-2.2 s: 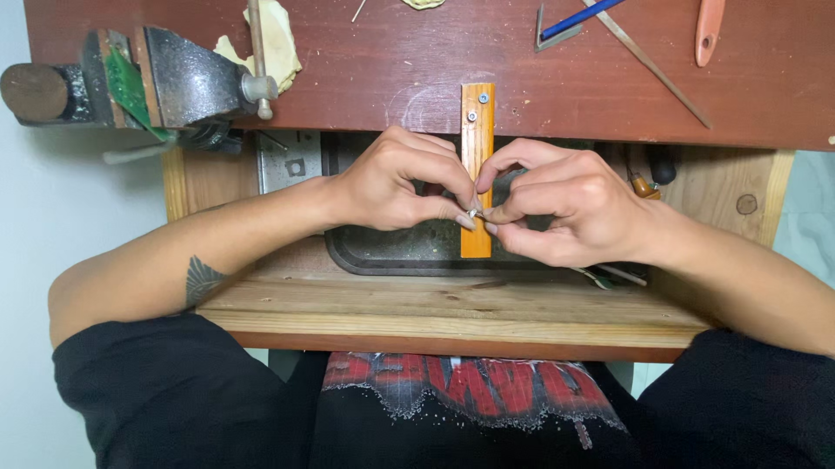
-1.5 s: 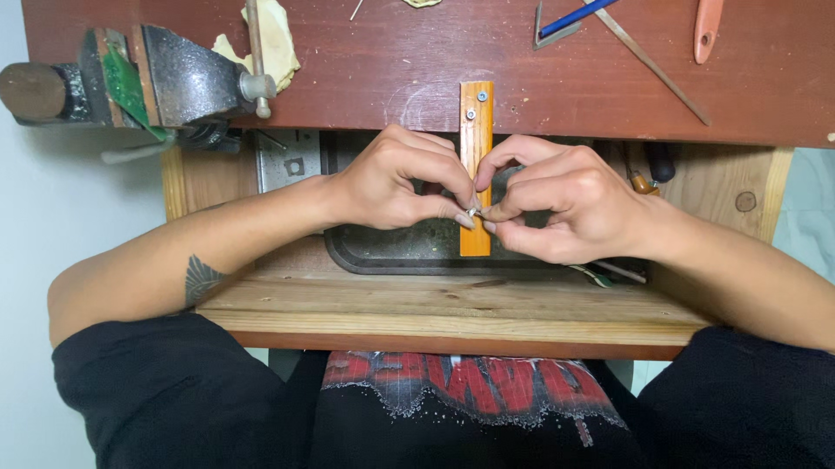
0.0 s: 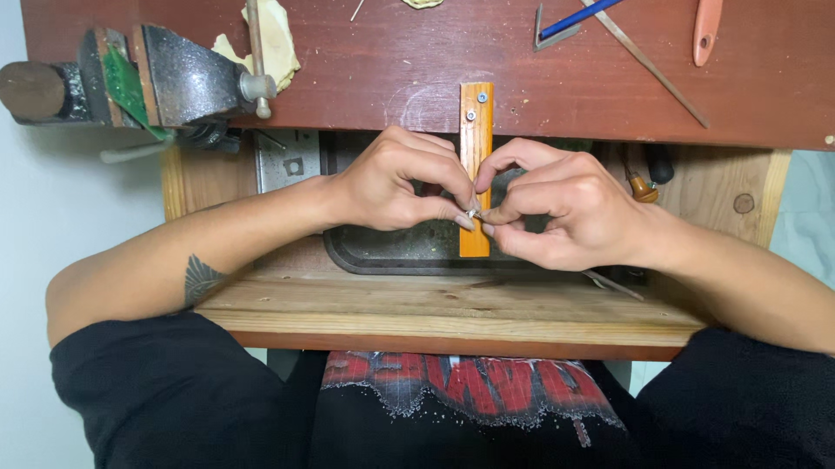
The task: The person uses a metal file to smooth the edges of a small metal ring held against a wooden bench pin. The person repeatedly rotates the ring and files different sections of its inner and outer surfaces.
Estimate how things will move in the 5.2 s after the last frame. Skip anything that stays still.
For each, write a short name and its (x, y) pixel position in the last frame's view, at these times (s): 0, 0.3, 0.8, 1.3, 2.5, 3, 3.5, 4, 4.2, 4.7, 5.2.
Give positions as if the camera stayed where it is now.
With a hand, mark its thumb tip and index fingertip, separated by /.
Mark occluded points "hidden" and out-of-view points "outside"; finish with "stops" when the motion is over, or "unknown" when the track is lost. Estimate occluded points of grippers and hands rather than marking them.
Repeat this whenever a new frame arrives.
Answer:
thin metal needle file: (611, 283) (621, 282) (626, 271) (622, 273) (641, 277) (625, 282) (610, 285) (614, 288) (609, 287) (623, 289) (606, 289)
right hand: (480, 217)/(494, 231) (482, 217)/(496, 232) (483, 215)/(497, 230) (482, 218)/(493, 228) (500, 224)/(514, 229) (488, 227)/(495, 227) (480, 229)/(493, 226) (482, 231)/(495, 228) (482, 230)/(495, 227) (485, 231)/(501, 230) (480, 231)/(492, 228)

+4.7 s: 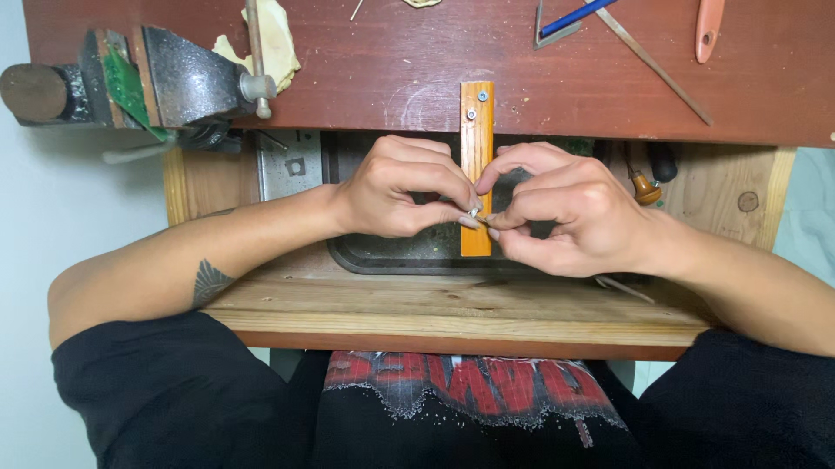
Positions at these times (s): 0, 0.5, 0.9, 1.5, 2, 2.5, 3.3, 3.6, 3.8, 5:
thin metal needle file: (624, 288) (607, 289) (622, 291) (611, 296) (623, 294) (611, 295) (625, 295) (612, 292) (618, 292) (608, 294)

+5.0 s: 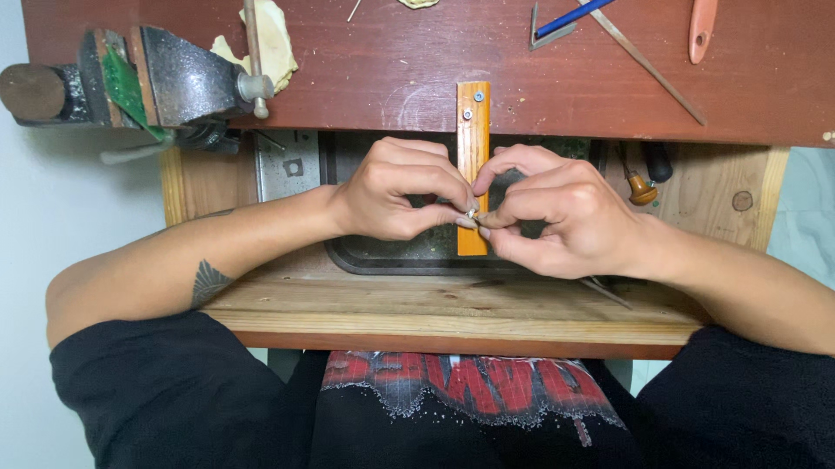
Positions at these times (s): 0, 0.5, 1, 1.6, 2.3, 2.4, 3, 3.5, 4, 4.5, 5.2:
thin metal needle file: (604, 292) (613, 295) (613, 294) (618, 293) (615, 293) (603, 294) (599, 298) (601, 294) (616, 293) (606, 290) (640, 273)
right hand: (479, 231)/(494, 230) (483, 230)/(499, 232) (481, 231)/(497, 231) (483, 231)/(495, 230) (481, 232)/(497, 231) (479, 231)/(494, 230) (480, 232)/(496, 233) (480, 231)/(496, 230) (482, 233)/(497, 233) (479, 231)/(495, 231) (500, 225)/(516, 232)

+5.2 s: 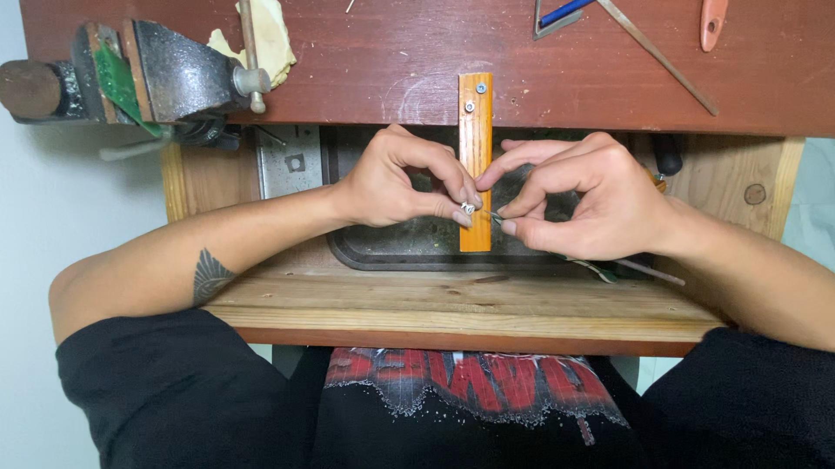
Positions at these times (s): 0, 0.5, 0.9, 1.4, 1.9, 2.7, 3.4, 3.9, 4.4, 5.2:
thin metal needle file: (646, 270) (640, 267) (641, 267) (639, 267) (639, 266) (640, 266) (644, 279) (636, 279) (624, 285) (619, 293)
right hand: (502, 221)/(518, 228) (500, 221)/(516, 228) (498, 221)/(514, 227) (499, 220)/(515, 227) (499, 220)/(515, 227) (498, 221)/(514, 227) (501, 224)/(511, 231) (498, 221)/(505, 226) (492, 227)/(500, 226) (491, 229)/(499, 230)

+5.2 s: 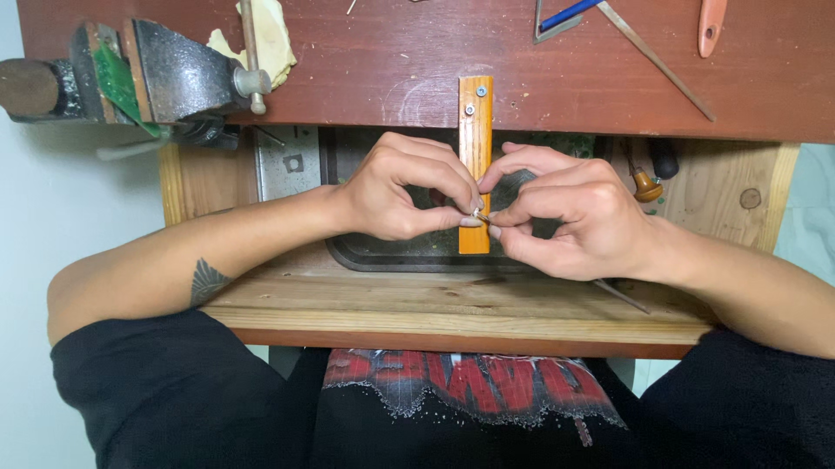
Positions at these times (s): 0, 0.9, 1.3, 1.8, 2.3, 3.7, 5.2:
thin metal needle file: (618, 294) (607, 302) (606, 304) (612, 306) (608, 301) (626, 281) (493, 217)
right hand: (491, 230)/(499, 230) (490, 229)/(501, 232) (487, 228)/(501, 231) (491, 229)/(503, 235) (487, 228)/(501, 231) (492, 225)/(497, 225) (511, 223)/(502, 212)

